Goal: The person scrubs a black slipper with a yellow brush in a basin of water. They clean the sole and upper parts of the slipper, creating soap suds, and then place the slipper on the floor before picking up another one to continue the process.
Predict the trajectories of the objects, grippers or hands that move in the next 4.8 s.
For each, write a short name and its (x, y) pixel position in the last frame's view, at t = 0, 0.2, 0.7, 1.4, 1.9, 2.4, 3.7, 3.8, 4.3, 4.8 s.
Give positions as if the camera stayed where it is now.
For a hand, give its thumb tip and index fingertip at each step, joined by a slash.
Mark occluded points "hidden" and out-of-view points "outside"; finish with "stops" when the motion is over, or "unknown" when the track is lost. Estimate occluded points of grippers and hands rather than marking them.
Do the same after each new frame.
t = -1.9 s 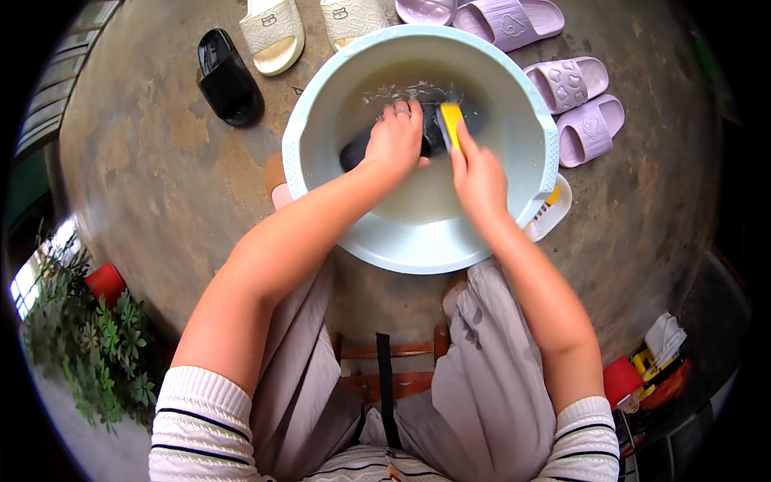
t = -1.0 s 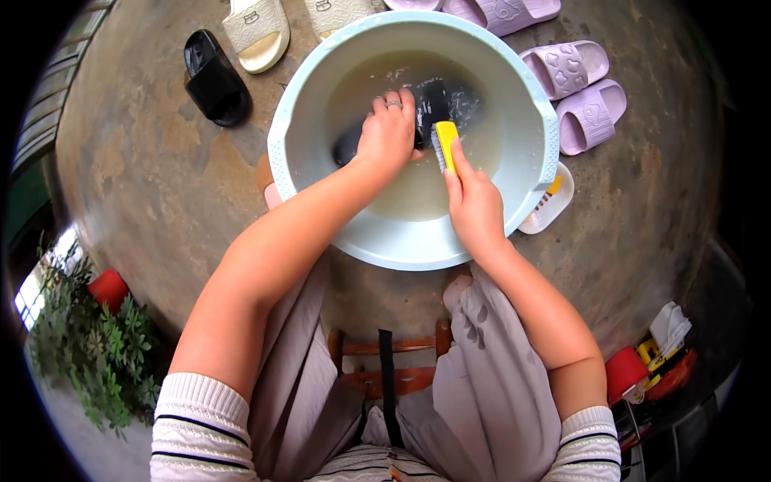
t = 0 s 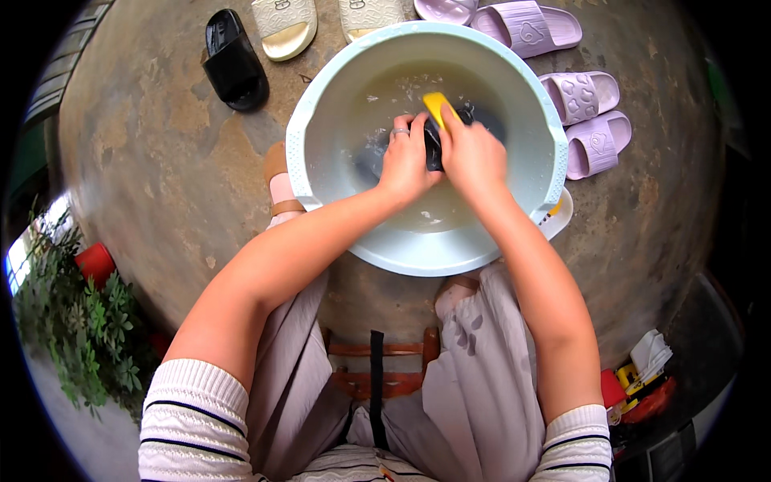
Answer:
black slipper: (430, 145) (429, 142) (432, 137) (394, 176) (398, 178) (406, 165) (403, 159) (410, 161) (414, 155) (416, 157)
yellow scrub brush: (442, 114) (439, 124) (486, 146) (425, 176) (464, 151) (437, 159) (485, 122) (485, 140) (531, 244) (538, 223)
left hand: (444, 172)/(421, 114) (439, 170)/(420, 110) (422, 164)/(450, 117) (379, 167)/(386, 158) (365, 182)/(380, 167) (360, 199)/(395, 176) (362, 188)/(379, 170) (362, 185)/(379, 166) (357, 183)/(372, 164) (356, 184)/(370, 165)
right hand: (445, 133)/(449, 110) (448, 150)/(450, 122) (483, 170)/(496, 137) (431, 202)/(436, 164) (462, 176)/(469, 148) (439, 196)/(443, 162) (485, 155)/(494, 123) (486, 165)/(496, 133) (532, 262)/(541, 241) (526, 237)/(539, 219)

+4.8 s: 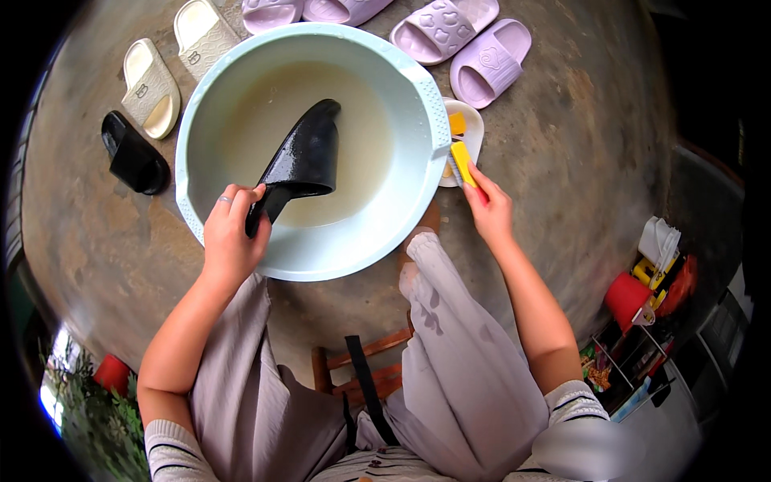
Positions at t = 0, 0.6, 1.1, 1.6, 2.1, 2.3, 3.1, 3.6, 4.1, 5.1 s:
black slipper: (295, 166) (296, 176) (296, 180) (295, 180) (290, 177) (282, 171) (285, 171) (294, 178) (283, 184) (294, 161)
yellow scrub brush: (464, 167) (440, 149) (320, 127) (342, 126) (319, 144) (312, 136) (289, 171) (301, 157) (285, 170) (275, 195)
left hand: (254, 216)/(255, 196) (268, 221)/(271, 203) (272, 207)/(273, 195) (274, 213)/(272, 205) (263, 210)/(262, 200) (257, 210)/(257, 196) (265, 217)/(253, 199) (269, 231)/(256, 219) (255, 222)/(247, 206) (255, 201)/(249, 190)
right hand: (458, 187)/(462, 164) (441, 179)/(445, 142) (331, 169)/(323, 132) (345, 166)/(341, 134) (334, 160)/(334, 130) (332, 155)/(331, 126) (317, 186)/(303, 157) (319, 198)/(301, 166) (311, 197)/(294, 158) (312, 219)/(290, 182)

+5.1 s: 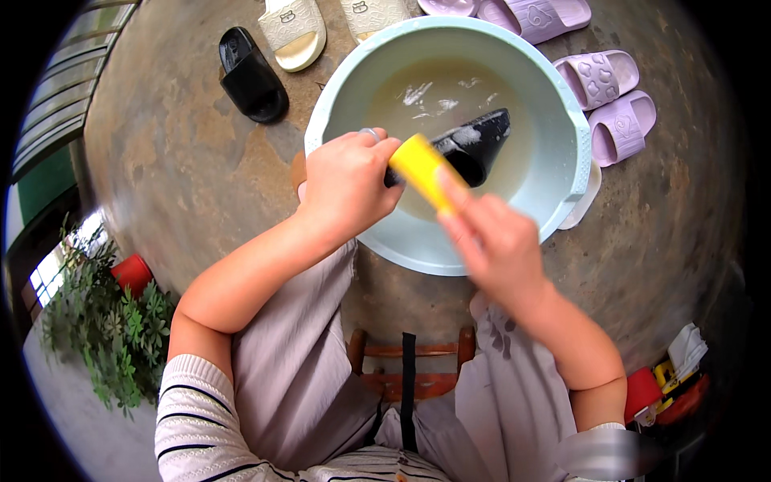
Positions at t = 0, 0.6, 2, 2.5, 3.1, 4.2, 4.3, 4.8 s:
black slipper: (452, 151) (427, 161) (415, 159) (419, 167) (399, 165) (412, 200) (407, 195) (417, 190)
yellow scrub brush: (426, 175) (484, 144) (442, 137) (480, 133) (434, 148) (423, 155) (438, 162) (474, 157)
left hand: (395, 171)/(395, 158) (391, 170)/(406, 149) (376, 170)/(382, 144) (370, 184)/(384, 154) (374, 172)/(385, 137) (399, 170)/(393, 132) (392, 172)/(387, 124) (394, 179)/(399, 154)
right hand: (452, 213)/(449, 169) (487, 171)/(486, 131) (466, 164)/(461, 133) (473, 158)/(474, 131) (442, 174)/(438, 145) (435, 182)/(419, 157) (456, 188)/(441, 162) (479, 177)/(476, 150)

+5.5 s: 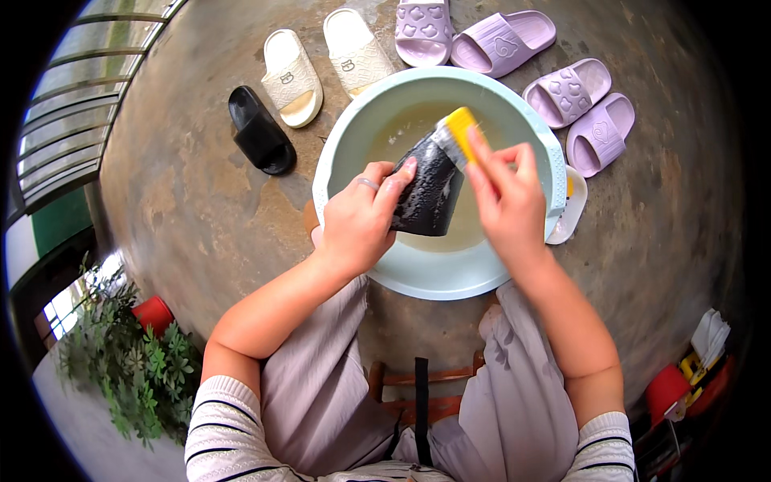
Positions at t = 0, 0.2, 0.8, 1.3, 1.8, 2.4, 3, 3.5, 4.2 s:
black slipper: (419, 193) (422, 199) (427, 197) (420, 172) (431, 194) (425, 157) (424, 179) (436, 183) (418, 174)
yellow scrub brush: (461, 140) (447, 160) (480, 133) (484, 192) (462, 138) (434, 167) (483, 148) (498, 142) (441, 200)
left hand: (383, 205)/(414, 165) (382, 207)/(418, 170) (390, 212)/(436, 186) (396, 181)/(398, 143) (409, 185)/(412, 142) (401, 172)/(408, 114) (390, 161)/(381, 108) (399, 182)/(393, 114) (420, 195)/(407, 120)
right hand: (475, 171)/(471, 132) (463, 192)/(453, 151) (493, 161)/(488, 121) (487, 218)/(487, 178) (465, 182)/(458, 141) (441, 205)/(433, 162) (479, 187)/(490, 135) (466, 187)/(510, 117) (453, 233)/(443, 191)

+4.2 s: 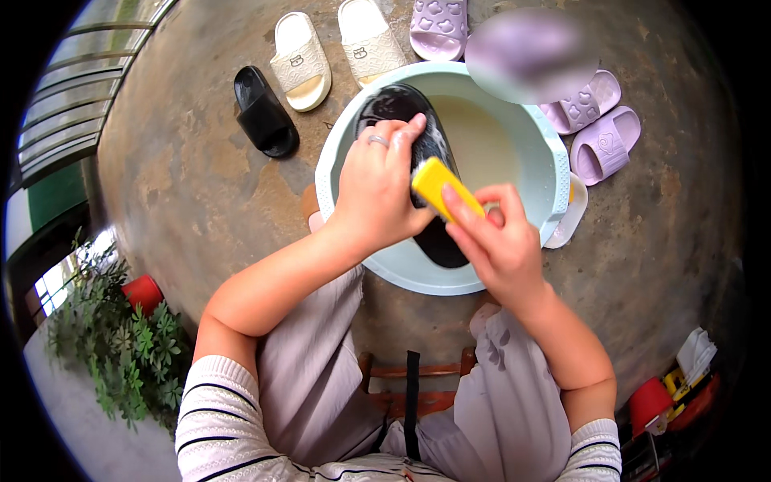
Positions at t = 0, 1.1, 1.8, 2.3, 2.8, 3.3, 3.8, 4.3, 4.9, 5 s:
black slipper: (424, 166) (436, 195) (439, 193) (444, 195) (444, 204) (486, 232) (448, 193) (410, 183) (450, 180) (455, 211)
yellow scrub brush: (446, 194) (454, 136) (457, 139) (475, 131) (523, 200) (501, 170) (508, 146) (462, 214) (534, 213) (531, 202)
left hand: (424, 188)/(419, 111) (445, 210)/(418, 113) (431, 208)/(430, 144) (434, 217)/(448, 162) (425, 248)/(465, 227) (468, 279)/(505, 279) (437, 235)/(470, 212) (395, 222)/(427, 180) (435, 240)/(477, 217) (437, 264)/(476, 250)
right hand: (455, 228)/(449, 186) (460, 167)/(461, 126) (464, 184)/(468, 142) (480, 171)/(486, 125) (533, 238)/(528, 185) (526, 205)/(511, 155) (502, 186)/(517, 135) (464, 229)/(471, 193) (527, 248)/(541, 206) (528, 237)/(537, 197)

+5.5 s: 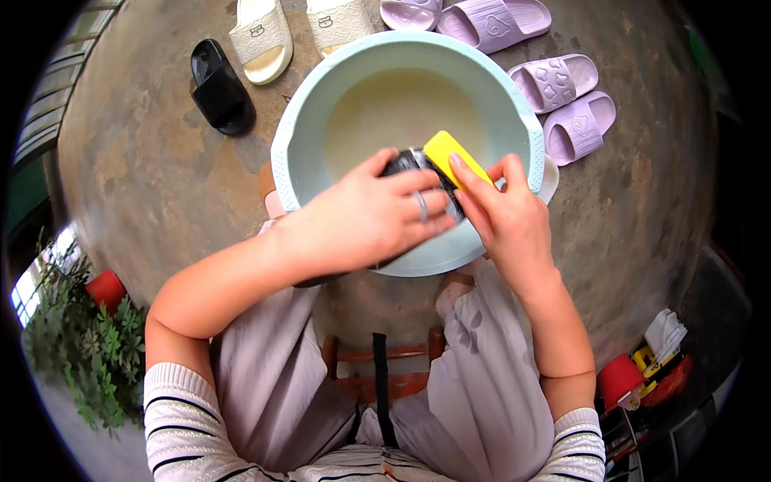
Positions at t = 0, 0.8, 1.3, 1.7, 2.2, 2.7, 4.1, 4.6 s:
black slipper: (398, 207) (403, 211) (399, 216) (395, 216) (398, 212) (402, 223) (396, 142) (395, 145)
yellow scrub brush: (455, 163) (455, 225) (452, 216) (468, 185) (443, 201) (456, 181) (434, 124) (437, 120)
left hand: (407, 232)/(442, 218) (414, 245)/(441, 244) (405, 234)/(431, 235) (399, 238)/(425, 239) (409, 240)/(433, 244) (408, 246)/(432, 250) (415, 159)/(390, 91) (409, 178)/(385, 78)
right hand: (468, 203)/(457, 169) (463, 243)/(446, 225) (475, 227)/(463, 206) (483, 221)/(471, 203) (471, 225)/(456, 208) (479, 208)/(463, 190) (435, 165)/(446, 120) (440, 156)/(450, 118)

